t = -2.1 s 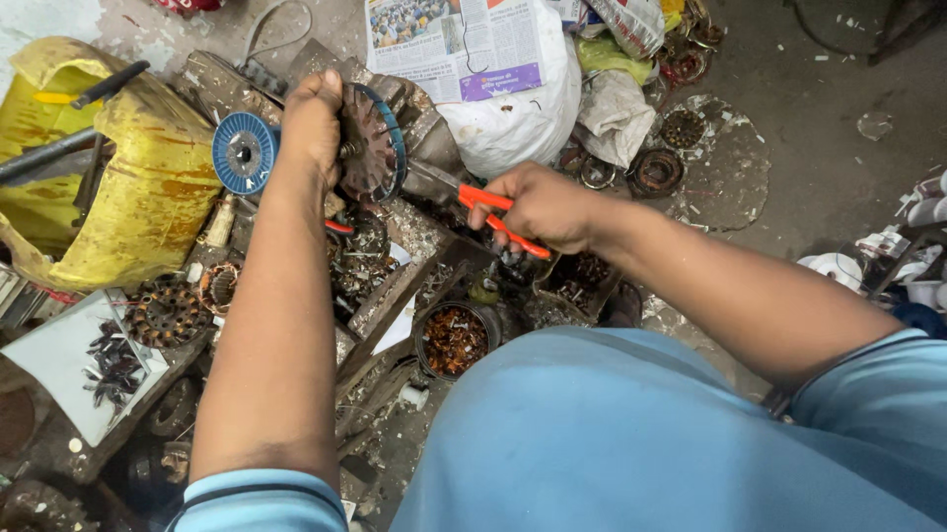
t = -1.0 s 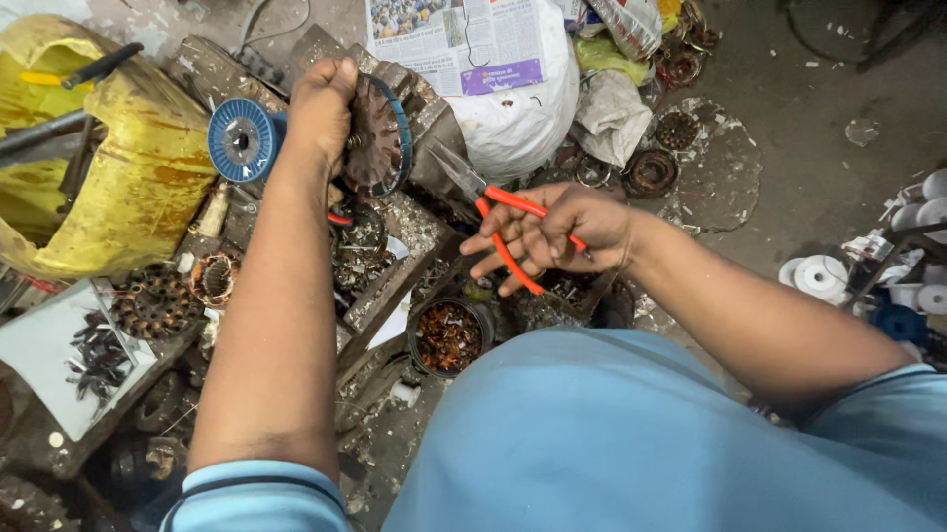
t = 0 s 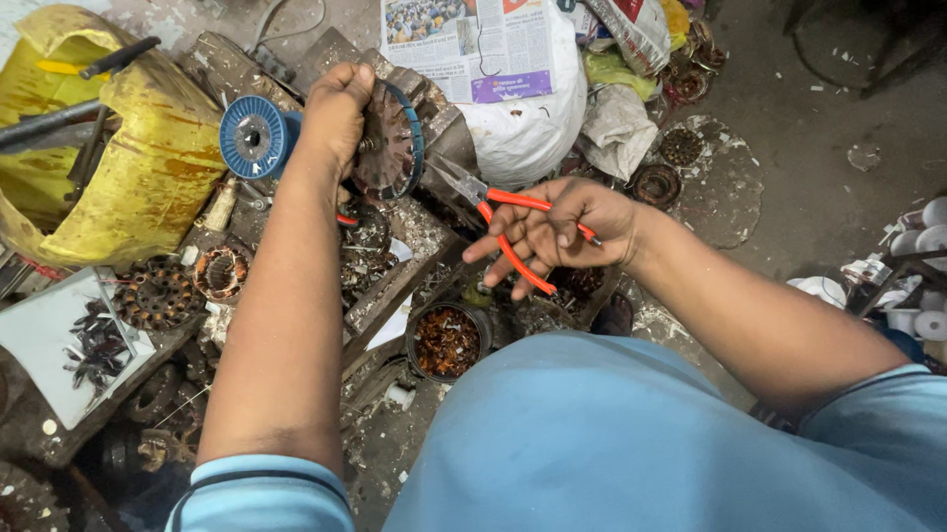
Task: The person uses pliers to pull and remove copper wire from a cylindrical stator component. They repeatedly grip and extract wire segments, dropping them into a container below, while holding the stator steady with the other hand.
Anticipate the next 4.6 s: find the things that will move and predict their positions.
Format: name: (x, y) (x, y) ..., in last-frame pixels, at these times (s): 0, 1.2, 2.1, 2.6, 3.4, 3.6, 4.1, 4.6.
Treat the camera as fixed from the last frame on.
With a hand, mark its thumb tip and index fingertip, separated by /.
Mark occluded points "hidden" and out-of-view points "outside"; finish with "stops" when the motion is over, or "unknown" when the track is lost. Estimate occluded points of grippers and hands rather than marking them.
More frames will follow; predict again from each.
red-handled long-nose pliers: (491, 199) (476, 185) (479, 184) (480, 193) (486, 218) (482, 205) (514, 183) (508, 173)
round slotted metal stator: (385, 140) (390, 139) (386, 137) (390, 136) (387, 128) (395, 115) (419, 94) (417, 93)
left hand: (369, 65)/(383, 79) (374, 63)/(387, 78) (371, 64)/(384, 77) (370, 65)/(381, 78) (370, 57)/(381, 74) (379, 41)/(387, 58) (407, 13)/(392, 31) (407, 14)/(397, 15)
right hand: (571, 237)/(498, 234) (558, 212)/(489, 220) (541, 235)/(502, 213) (545, 232)/(490, 229) (531, 277)/(487, 248) (519, 269)/(478, 235) (550, 242)/(510, 212) (544, 231)/(511, 201)

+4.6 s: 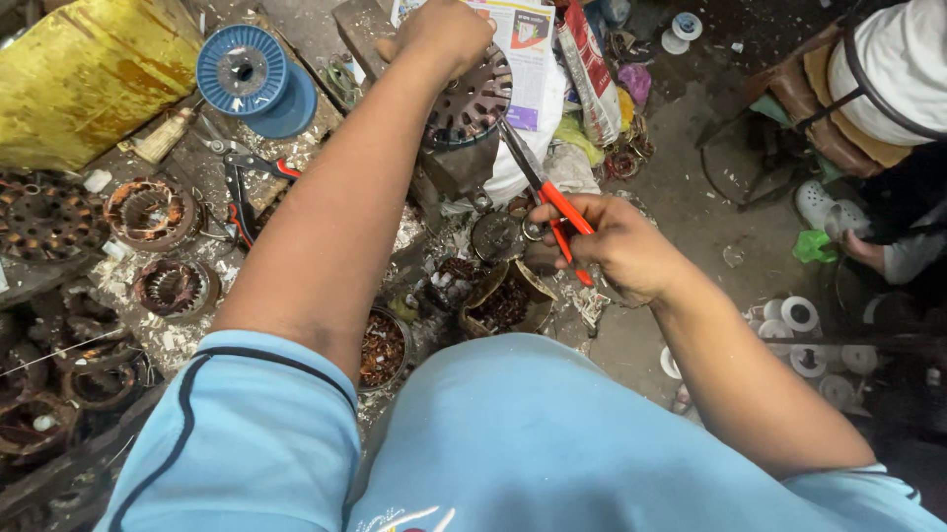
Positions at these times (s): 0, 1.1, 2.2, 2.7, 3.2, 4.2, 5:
red-handled long-nose pliers: (547, 192) (510, 164) (528, 144) (516, 168) (511, 180) (522, 178) (532, 167)
right hand: (566, 254)/(540, 218) (558, 221)/(524, 194) (572, 188)/(562, 167) (559, 230)/(541, 204) (531, 243)/(522, 221) (551, 235)/(536, 215) (560, 251)/(550, 216)

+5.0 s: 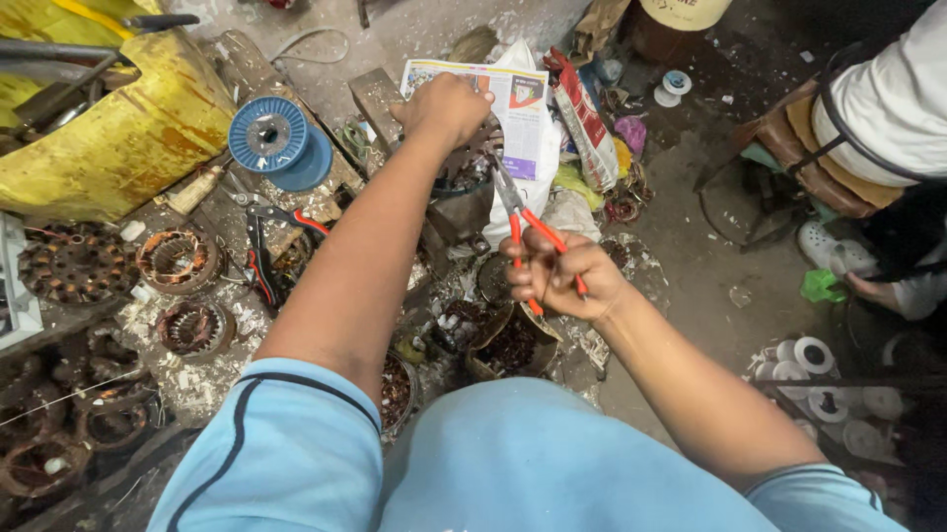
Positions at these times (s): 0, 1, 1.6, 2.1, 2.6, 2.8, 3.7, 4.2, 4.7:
red-handled long-nose pliers: (519, 214) (519, 218) (506, 254) (593, 355) (550, 296) (540, 239) (545, 225) (535, 224) (524, 260)
right hand: (549, 288)/(538, 257) (540, 279)/(526, 262) (539, 308)/(530, 299) (607, 387)/(591, 364) (578, 341)/(559, 322) (577, 289)/(550, 266) (575, 287)/(555, 256) (544, 285)/(536, 263) (542, 324)/(513, 280)

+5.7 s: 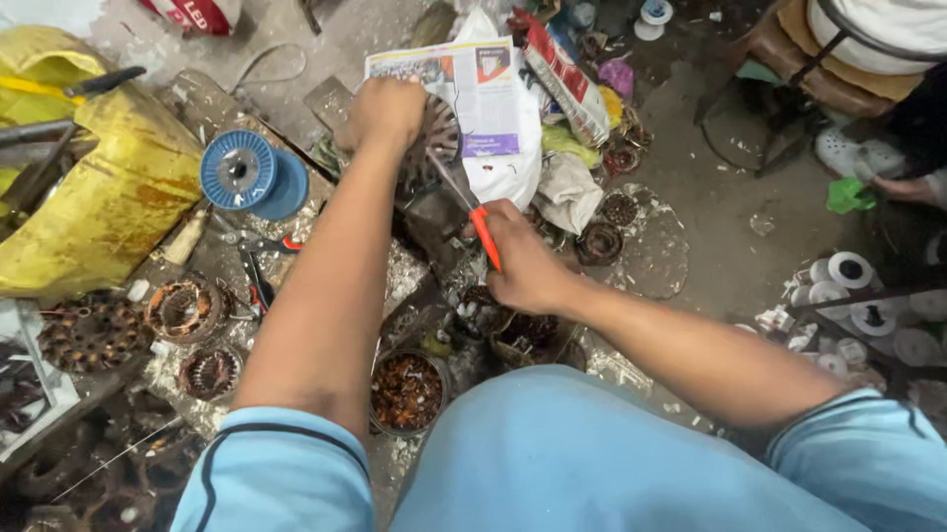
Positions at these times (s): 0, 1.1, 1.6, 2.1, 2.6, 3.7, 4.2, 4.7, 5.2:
red-handled long-nose pliers: (475, 211) (486, 194) (498, 201) (509, 198) (583, 307) (566, 289) (517, 217) (515, 216) (507, 210)
left hand: (418, 75)/(408, 89) (405, 74)/(378, 81) (443, 114)/(434, 80) (448, 115)/(440, 82) (444, 104)/(423, 76) (425, 104)/(409, 103) (426, 103)/(400, 76) (424, 102)/(400, 75) (426, 110)/(410, 79)
right hand: (507, 254)/(474, 219) (558, 223)/(496, 205) (538, 253)/(515, 233) (543, 232)/(530, 206) (605, 340)/(591, 305) (587, 325)/(560, 304) (548, 271)/(512, 232) (541, 269)/(509, 235) (548, 257)/(513, 234)

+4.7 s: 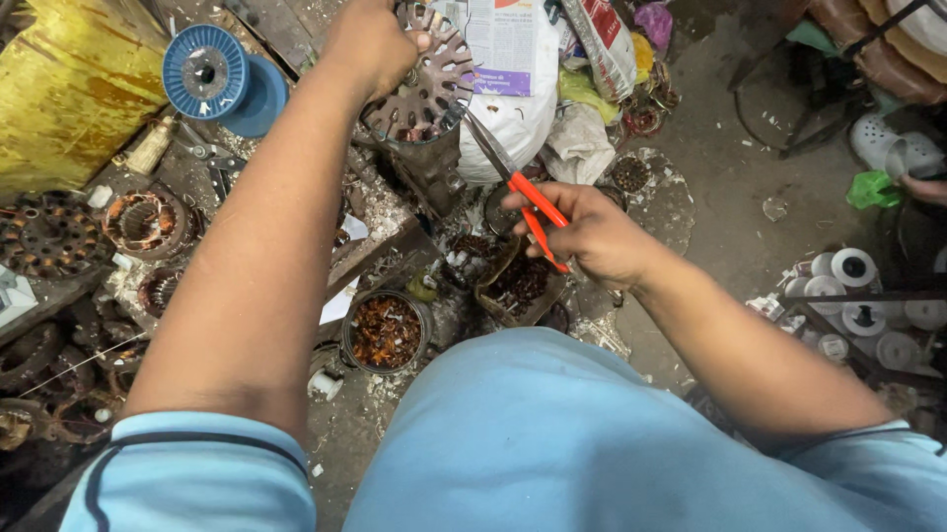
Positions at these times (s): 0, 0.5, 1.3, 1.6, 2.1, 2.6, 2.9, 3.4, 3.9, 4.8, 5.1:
red-handled long-nose pliers: (518, 182) (511, 174) (495, 177) (486, 176) (480, 167) (490, 212) (481, 197) (478, 188) (486, 198) (480, 190) (473, 187)
left hand: (428, 38)/(403, 2) (430, 47)/(414, 7) (427, 46)/(415, 7) (433, 55)/(419, 13) (431, 55)/(418, 17) (433, 55)/(416, 16) (430, 54)/(415, 15) (428, 57)/(412, 14) (434, 57)/(417, 16) (433, 56)/(419, 14) (440, 57)/(425, 13)
right hand: (541, 244)/(510, 203) (550, 231)/(515, 201) (523, 219)/(495, 204) (516, 211)/(495, 203) (498, 196)/(486, 195) (528, 261)/(496, 241) (526, 237)/(481, 219) (517, 236)/(493, 210) (528, 262)/(477, 209) (511, 248)/(474, 216) (498, 228)/(489, 207)

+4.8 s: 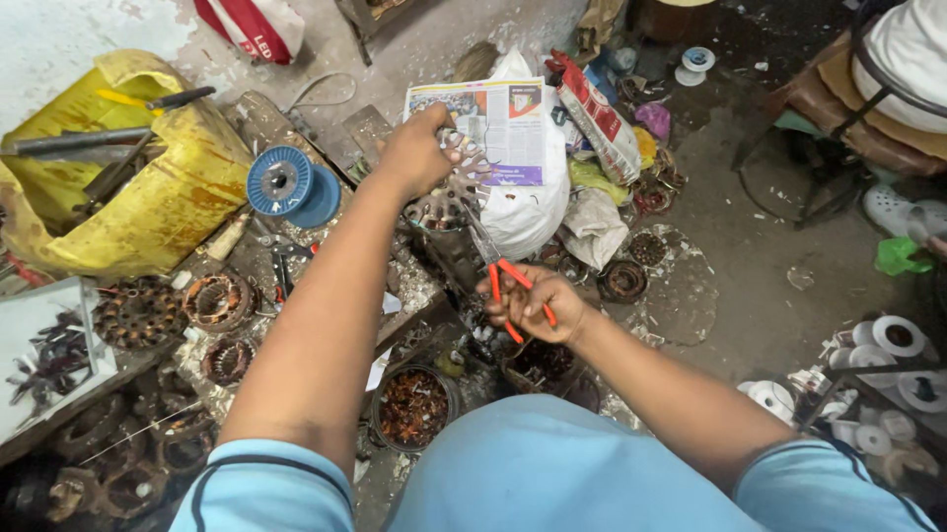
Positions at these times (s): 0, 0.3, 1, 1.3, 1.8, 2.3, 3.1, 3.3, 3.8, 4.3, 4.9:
red-handled long-nose pliers: (496, 265) (491, 262) (499, 297) (575, 333) (583, 330) (515, 267) (509, 267) (509, 261) stops
left hand: (456, 161)/(445, 131) (461, 161)/(450, 130) (464, 159)/(459, 127) (471, 153)/(461, 130) (465, 148)/(453, 146) (464, 155)/(448, 146) (463, 156)/(444, 144) (463, 155)/(457, 129) (465, 156)/(467, 128) (461, 157)/(461, 127) (462, 156)/(457, 124)
right hand: (525, 314)/(492, 287) (514, 297)/(505, 279) (534, 335)/(519, 315) (591, 363)/(580, 341) (604, 366)/(583, 350) (545, 323)/(505, 285) (541, 315)/(508, 291) (527, 300)/(499, 284) (515, 299)/(495, 281) (532, 292)/(502, 275) (522, 295)/(505, 276)

